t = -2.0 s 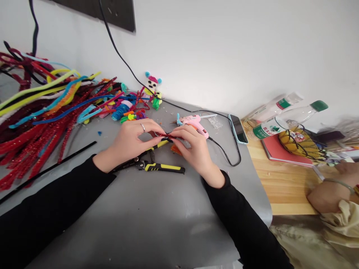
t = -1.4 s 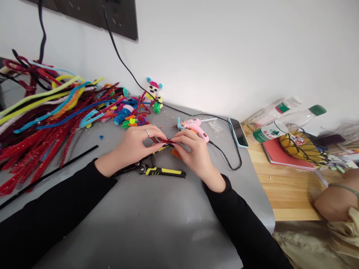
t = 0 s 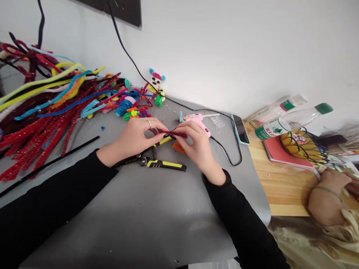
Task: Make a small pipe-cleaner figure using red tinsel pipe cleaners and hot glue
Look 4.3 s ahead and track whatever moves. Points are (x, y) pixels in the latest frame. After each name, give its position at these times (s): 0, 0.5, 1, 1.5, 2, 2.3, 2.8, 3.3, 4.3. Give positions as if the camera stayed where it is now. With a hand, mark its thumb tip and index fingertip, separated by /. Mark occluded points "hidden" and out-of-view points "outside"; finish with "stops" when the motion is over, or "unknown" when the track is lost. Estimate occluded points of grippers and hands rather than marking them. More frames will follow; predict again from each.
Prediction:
left hand: (166, 133)/(167, 134) (167, 134)/(169, 135) (165, 133)/(169, 134) (165, 133)/(168, 134) (164, 134)/(168, 135) (163, 134)/(168, 135) (167, 138)/(172, 141) stops
right hand: (176, 134)/(172, 135) (176, 134)/(173, 137) (176, 134)/(173, 136) (176, 134)/(173, 136) (176, 134)/(172, 135) (175, 135)/(173, 137) (180, 139)/(177, 140) (184, 137)/(183, 134) (180, 138)/(174, 137)

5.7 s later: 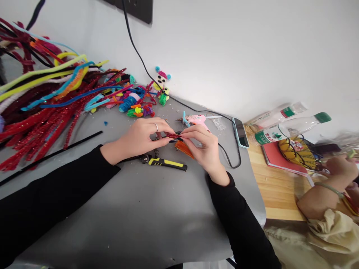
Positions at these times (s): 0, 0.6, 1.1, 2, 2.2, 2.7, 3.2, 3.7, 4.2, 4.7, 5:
right hand: (183, 137)/(179, 141) (234, 127)/(243, 124) (193, 131)/(193, 123) (180, 136)/(177, 139) (179, 136)/(176, 139) (180, 135)/(177, 138) (179, 136)/(177, 132) (181, 135)/(179, 139) (179, 136)/(177, 131) (181, 136)/(176, 139) (182, 135)/(177, 137)

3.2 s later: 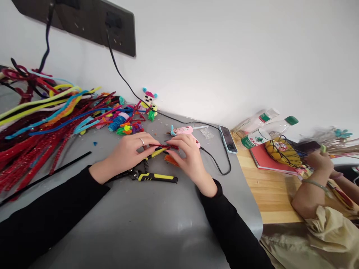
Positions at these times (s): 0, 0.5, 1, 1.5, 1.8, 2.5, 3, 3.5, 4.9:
short red tinsel pipe-cleaner piece: (160, 146) (161, 149) (161, 148) (160, 150) (160, 147) (153, 137) (153, 140) (150, 139) (150, 139)
short red tinsel pipe-cleaner piece: (177, 145) (177, 145) (177, 145) (177, 145) (177, 145) (177, 145) (177, 145) (176, 145) (156, 137)
left hand: (156, 145)/(159, 147) (157, 148)/(160, 151) (157, 146)/(159, 150) (157, 147)/(160, 152) (158, 147)/(160, 148) (149, 138)/(152, 139) (148, 139)/(151, 139) (139, 135)/(144, 133) (150, 136)/(155, 136)
right hand: (167, 149)/(165, 145) (169, 148)/(167, 152) (167, 149)/(165, 144) (169, 149)/(164, 152) (170, 148)/(165, 150) (194, 140)/(194, 134) (195, 136)/(194, 131) (179, 146)/(174, 141) (161, 139)/(160, 134)

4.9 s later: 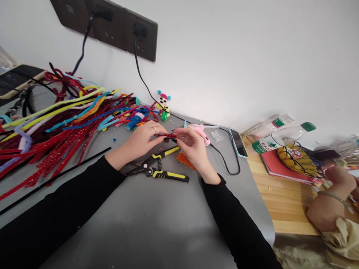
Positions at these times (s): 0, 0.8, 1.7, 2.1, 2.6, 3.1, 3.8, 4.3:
short red tinsel pipe-cleaner piece: (170, 137) (171, 138) (170, 138) (170, 140) (165, 130) (163, 134) stops
left hand: (164, 135)/(168, 135) (166, 136)/(170, 140) (165, 135)/(167, 138) (166, 136)/(167, 140) (161, 129)/(162, 132) (157, 127)/(162, 127) (143, 120)/(149, 118) unknown
right hand: (175, 139)/(174, 134) (175, 140)/(170, 143) (173, 141)/(168, 140) (174, 141)/(168, 144) (177, 138)/(172, 134) (186, 135)/(190, 147) (188, 134)/(183, 140) (193, 134)/(186, 129)

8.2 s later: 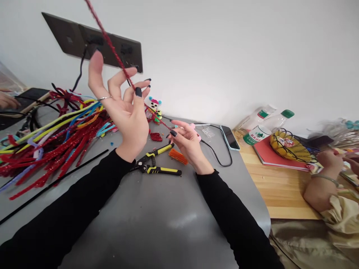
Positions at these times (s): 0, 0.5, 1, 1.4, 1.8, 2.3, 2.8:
long red tinsel pipe cleaner: (128, 77) (137, 103) (145, 114) (155, 115) (167, 124) (169, 126) (169, 132)
left hand: (148, 92)/(101, 59) (126, 94)/(127, 101) (115, 104)/(121, 106) (115, 103)/(119, 108) (137, 104)/(135, 104) (155, 121)/(158, 122) (164, 129)/(167, 128)
right hand: (173, 133)/(172, 124) (181, 127)/(181, 125) (186, 127)/(186, 124) (191, 122)/(192, 123) (193, 122)/(198, 120) (184, 127)/(183, 129) (176, 132)/(172, 134)

